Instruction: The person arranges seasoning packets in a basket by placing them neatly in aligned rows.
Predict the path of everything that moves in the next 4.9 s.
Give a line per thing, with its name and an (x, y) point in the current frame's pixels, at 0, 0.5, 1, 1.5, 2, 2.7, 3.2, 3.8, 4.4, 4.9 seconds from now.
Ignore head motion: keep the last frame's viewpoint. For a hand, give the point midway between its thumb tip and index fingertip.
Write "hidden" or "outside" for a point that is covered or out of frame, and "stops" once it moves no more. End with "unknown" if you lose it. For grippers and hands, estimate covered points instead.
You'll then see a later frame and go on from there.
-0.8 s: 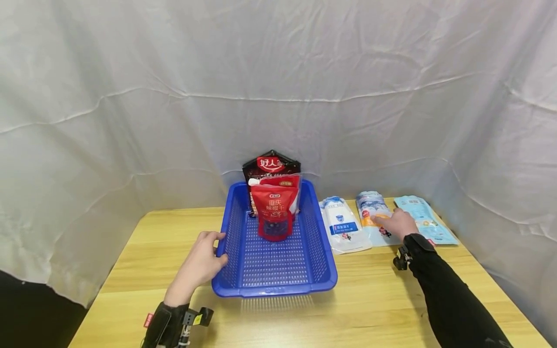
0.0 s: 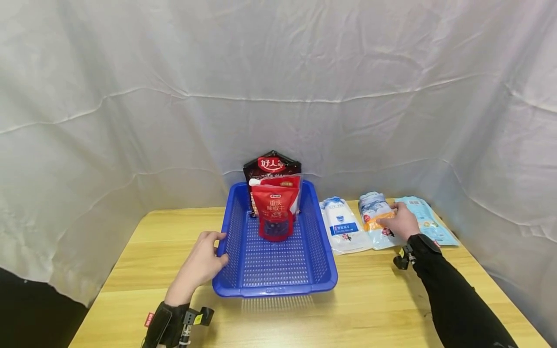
light blue salt pouch with orange band: (378, 219) (386, 223) (387, 220) (374, 213) (354, 211) (323, 223) (306, 231) (292, 245) (288, 252) (289, 250)
left hand: (228, 244) (226, 245) (226, 245) (226, 245) (226, 244) (226, 244) (225, 227) (260, 213) (274, 217) (272, 218)
right hand: (387, 213) (395, 215) (397, 212) (385, 204) (366, 203) (336, 214) (321, 221) (307, 234) (301, 241) (305, 238)

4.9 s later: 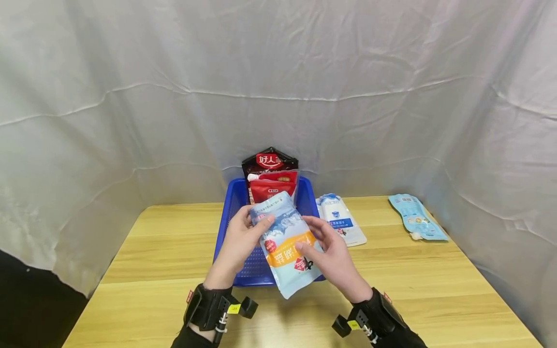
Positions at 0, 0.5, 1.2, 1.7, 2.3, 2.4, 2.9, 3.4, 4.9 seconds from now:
light blue salt pouch with orange band: (286, 243) (282, 233) (282, 220) (286, 222) (293, 226) (293, 229) (290, 239) (290, 238) (296, 219)
left hand: (270, 212) (261, 205) (256, 200) (257, 203) (255, 206) (257, 208) (268, 227) (269, 229) (273, 223)
right hand: (302, 231) (319, 222) (304, 229) (309, 227) (319, 225) (320, 225) (320, 231) (317, 228) (324, 210)

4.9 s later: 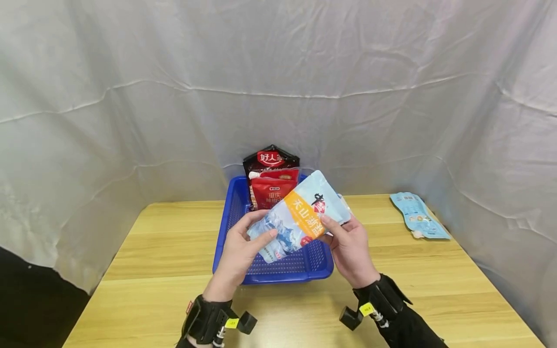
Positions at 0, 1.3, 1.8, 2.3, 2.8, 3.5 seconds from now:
light blue salt pouch with orange band: (298, 217) (294, 223) (293, 230) (283, 228) (277, 221) (275, 219)
left hand: (274, 221) (284, 232) (285, 236) (273, 232) (234, 230) (228, 241)
right hand: (325, 208) (311, 204) (300, 212) (290, 213) (280, 207) (276, 204)

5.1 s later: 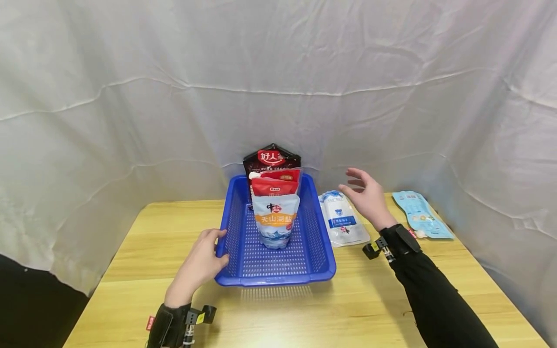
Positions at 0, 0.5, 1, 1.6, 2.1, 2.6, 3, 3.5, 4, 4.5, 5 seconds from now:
white salt pouch with blue band: (342, 218) (342, 218) (341, 219) (341, 220) (345, 224) (352, 224) (357, 223) (359, 217) (345, 212) (328, 218) (315, 230)
left hand: (228, 243) (228, 243) (228, 243) (228, 243) (228, 243) (228, 243) (227, 243) (228, 243) (228, 243) (229, 240) (240, 212)
right hand: (346, 179) (357, 196) (344, 211) (343, 212) (349, 210) (357, 208) (363, 204) (367, 197) (357, 192) (340, 199) (326, 207)

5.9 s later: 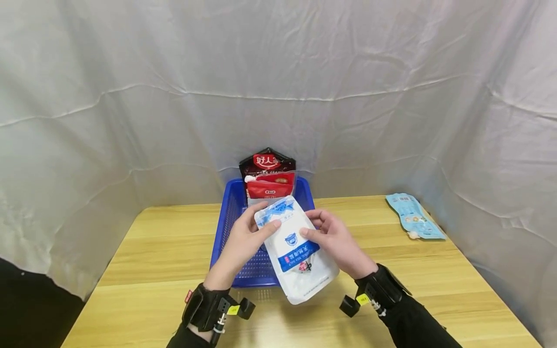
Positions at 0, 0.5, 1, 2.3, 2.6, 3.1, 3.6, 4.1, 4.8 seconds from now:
white salt pouch with blue band: (296, 249) (294, 251) (291, 241) (299, 229) (303, 232) (305, 238) (301, 230) (298, 214) (298, 212)
left hand: (276, 212) (277, 215) (268, 212) (265, 212) (266, 213) (273, 229) (269, 228) (264, 220) (267, 220)
right hand: (304, 224) (303, 225) (314, 223) (317, 227) (320, 228) (323, 230) (324, 222) (322, 213) (317, 212)

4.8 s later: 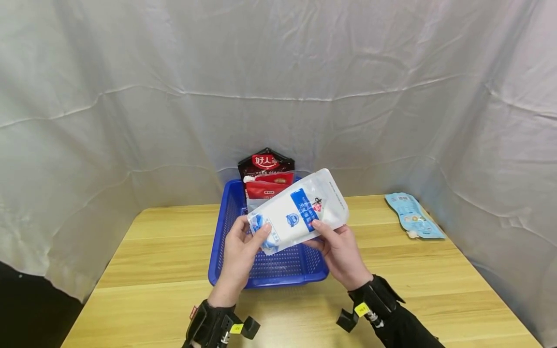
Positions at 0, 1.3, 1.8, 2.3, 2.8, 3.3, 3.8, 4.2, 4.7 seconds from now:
white salt pouch with blue band: (298, 213) (289, 228) (287, 231) (289, 234) (282, 233) (275, 231) (270, 236) stops
left hand: (266, 221) (275, 228) (275, 232) (278, 235) (265, 233) (225, 236) (221, 244) stops
right hand: (316, 212) (303, 223) (307, 206) (303, 207) (294, 208) (282, 208) (276, 211) stops

